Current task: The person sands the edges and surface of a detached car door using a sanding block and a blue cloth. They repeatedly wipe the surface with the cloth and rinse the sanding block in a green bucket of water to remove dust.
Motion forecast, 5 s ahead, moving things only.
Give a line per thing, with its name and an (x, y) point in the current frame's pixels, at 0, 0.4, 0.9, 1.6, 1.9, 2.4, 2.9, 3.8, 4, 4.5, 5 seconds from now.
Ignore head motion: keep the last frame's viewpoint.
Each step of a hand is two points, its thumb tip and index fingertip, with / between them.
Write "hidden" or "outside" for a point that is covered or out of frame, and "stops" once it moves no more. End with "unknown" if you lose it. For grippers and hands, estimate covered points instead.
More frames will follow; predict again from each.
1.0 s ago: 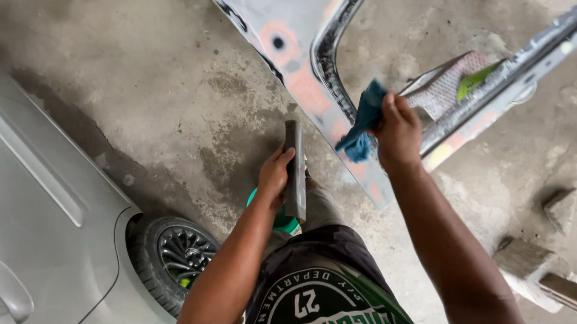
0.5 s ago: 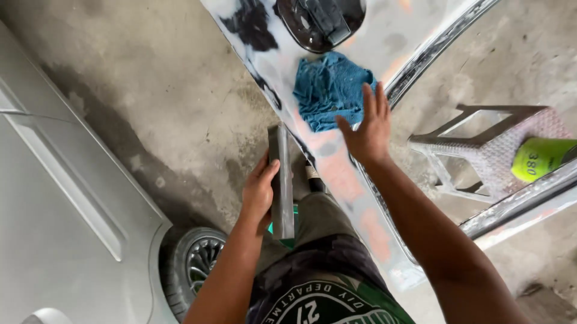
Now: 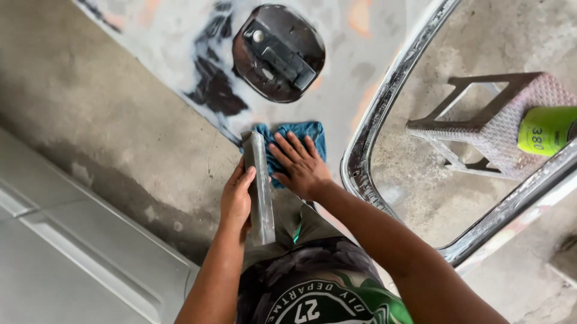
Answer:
long gray sanding block: (260, 187) (252, 173) (172, 151) (276, 185) (325, 209) (410, 243) (388, 255) (368, 256) (367, 252) (376, 256) (377, 263)
blue cloth: (293, 148) (363, 100) (241, 110) (376, 238) (373, 257) (390, 265) (418, 282) (384, 290) (404, 303) stops
left hand: (251, 168)/(250, 153) (252, 153)/(257, 138) (169, 132)/(180, 116) (294, 178)/(310, 166) (347, 207)/(359, 197) (434, 251)/(432, 245) (403, 261)/(400, 251) (380, 259)/(377, 253) (376, 254)/(372, 248) (387, 258)/(382, 254) (388, 267)/(384, 261)
right hand: (274, 172)/(272, 141) (332, 115)/(368, 81) (210, 138)/(223, 103) (368, 261)/(382, 260) (378, 285)/(379, 277) (397, 285)/(399, 277) (356, 275)/(359, 276) (364, 273)/(364, 271) (377, 280)/(377, 279) (364, 256)/(363, 257) (382, 284)/(384, 283)

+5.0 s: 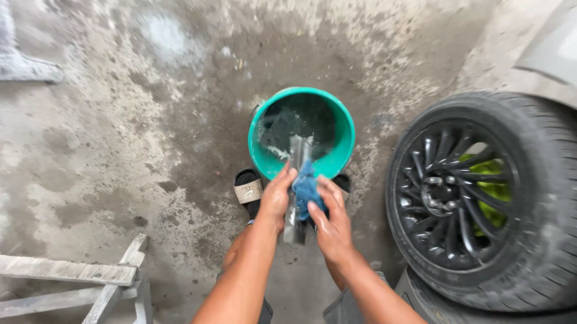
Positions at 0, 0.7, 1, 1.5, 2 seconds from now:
long gray sanding block: (297, 189) (241, 301) outside outside outside
blue cloth: (307, 191) (246, 289) outside outside (288, 314)
left hand: (292, 170)/(294, 159) (231, 274)/(241, 241) (195, 318)/(212, 277) outside/(224, 310) outside
right hand: (311, 206)/(313, 190) (249, 258)/(257, 247) outside outside/(284, 317) (306, 283)/(313, 253)

